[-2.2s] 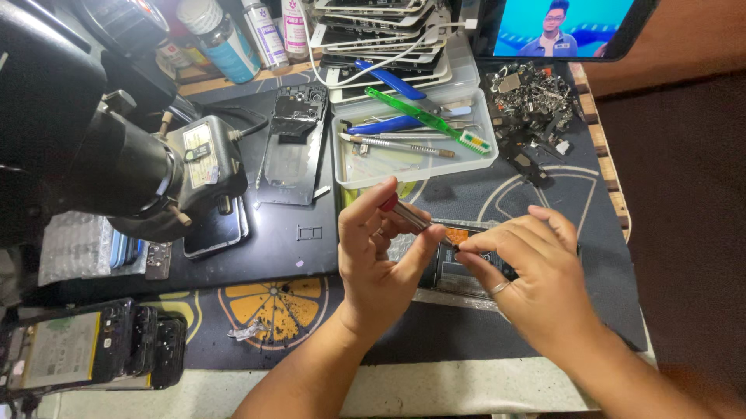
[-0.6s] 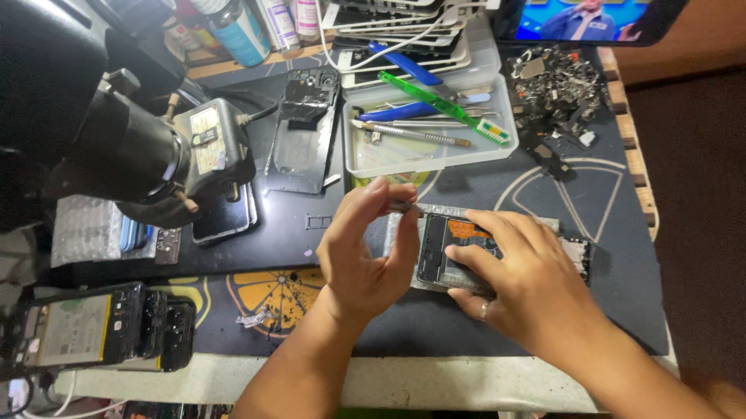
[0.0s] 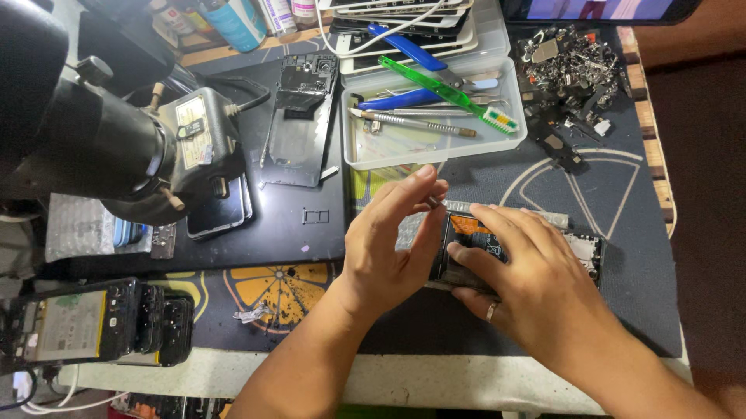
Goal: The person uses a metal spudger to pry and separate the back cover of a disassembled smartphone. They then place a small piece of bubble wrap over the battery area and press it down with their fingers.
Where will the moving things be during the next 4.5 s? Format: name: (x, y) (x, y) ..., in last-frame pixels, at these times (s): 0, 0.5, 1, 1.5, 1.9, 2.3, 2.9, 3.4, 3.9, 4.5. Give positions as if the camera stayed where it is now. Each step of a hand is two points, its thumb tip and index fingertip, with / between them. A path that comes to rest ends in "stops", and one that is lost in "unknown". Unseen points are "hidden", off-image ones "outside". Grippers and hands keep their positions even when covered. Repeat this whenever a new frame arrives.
left hand: (438, 206)/(425, 169) (440, 208)/(430, 173) (439, 208)/(444, 174) (456, 200)/(440, 157) (445, 198)/(436, 158) (442, 198)/(439, 162) (446, 198)/(434, 160) (451, 211)/(446, 174) (445, 207)/(440, 172) (443, 206)/(433, 170)
right hand: (460, 298)/(459, 255) (461, 299)/(463, 256) (462, 299)/(461, 253) (462, 299)/(459, 252) (459, 299)/(454, 251) (459, 301)/(454, 250) (460, 299)/(457, 252) (508, 245)/(508, 212) (567, 211)/(601, 244) (482, 277)/(485, 250)

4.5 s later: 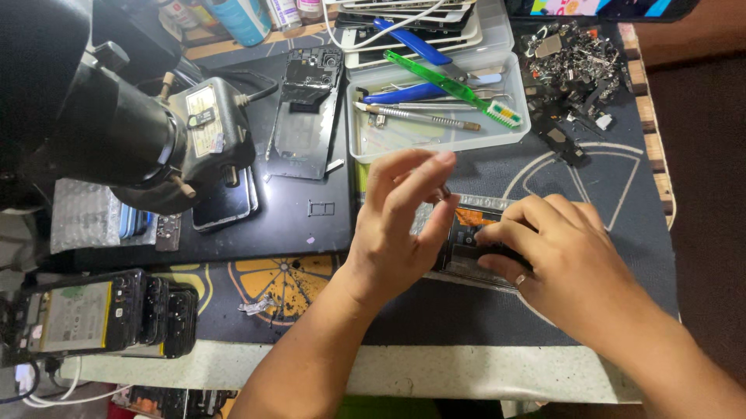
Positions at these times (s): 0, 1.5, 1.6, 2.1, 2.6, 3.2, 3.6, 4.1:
precision screwdriver with red cap: (443, 191) (402, 178) (381, 170) (425, 183) (455, 188) (451, 181) stops
left hand: (448, 195)/(441, 156) (416, 183)/(358, 150) (393, 171)/(345, 154) (432, 190)/(421, 183) (440, 198)/(448, 192) (455, 237)/(455, 229) (453, 237)/(455, 235) (447, 234)/(450, 235)
right hand: (485, 267)/(488, 240) (542, 225)/(545, 208) (557, 222)/(563, 209) (503, 301)/(504, 262) (498, 295)/(500, 267) (517, 288)/(524, 279) (515, 293)/(524, 277) (536, 283)/(534, 259)

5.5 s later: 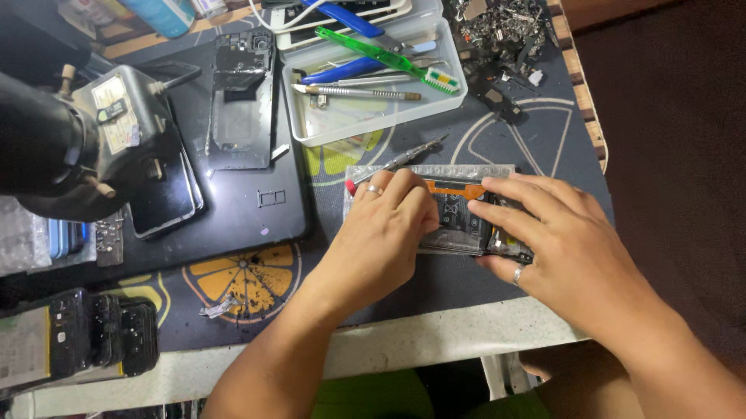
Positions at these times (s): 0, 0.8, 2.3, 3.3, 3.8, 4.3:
opened smartphone chassis: (457, 216) (457, 211) (450, 204) (451, 199) (453, 201) (450, 205)
black phone battery with orange tape: (455, 212) (455, 212) (442, 202) (445, 197) (448, 198) (444, 203)
left hand: (422, 224)/(427, 218) (433, 226)/(435, 210) (432, 248)/(422, 249) (425, 263)/(420, 259) (423, 232)/(422, 238) (422, 276)/(416, 271)
right hand: (485, 269)/(476, 209) (471, 267)/(464, 198) (474, 261)/(476, 178) (472, 255)/(481, 205) (472, 258)/(471, 195) (470, 258)/(469, 204)

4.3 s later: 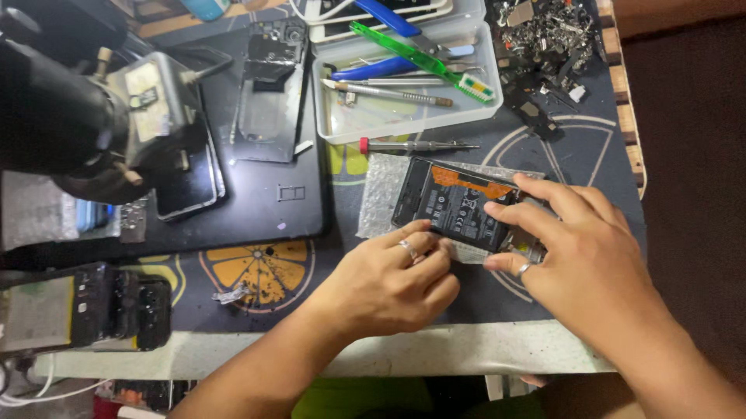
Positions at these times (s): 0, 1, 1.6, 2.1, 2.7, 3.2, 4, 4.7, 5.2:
black phone battery with orange tape: (469, 207) (468, 204) (481, 179) (483, 179) (484, 180) (485, 180) (484, 180) (486, 177) (483, 171)
left hand: (439, 280)/(434, 275) (439, 278)/(430, 274) (442, 277)/(431, 277) (443, 280)/(432, 279) (444, 279)/(431, 280) (444, 279)/(431, 280) (435, 265)/(438, 249) (435, 254)/(432, 250) (425, 268)/(426, 257)
right hand: (490, 266)/(495, 210) (533, 256)/(530, 237) (556, 191)/(567, 186) (556, 191)/(570, 186) (556, 191)/(567, 186) (557, 193)/(568, 188) (554, 195)/(567, 190) (558, 191)/(569, 189) (551, 193)/(563, 186)

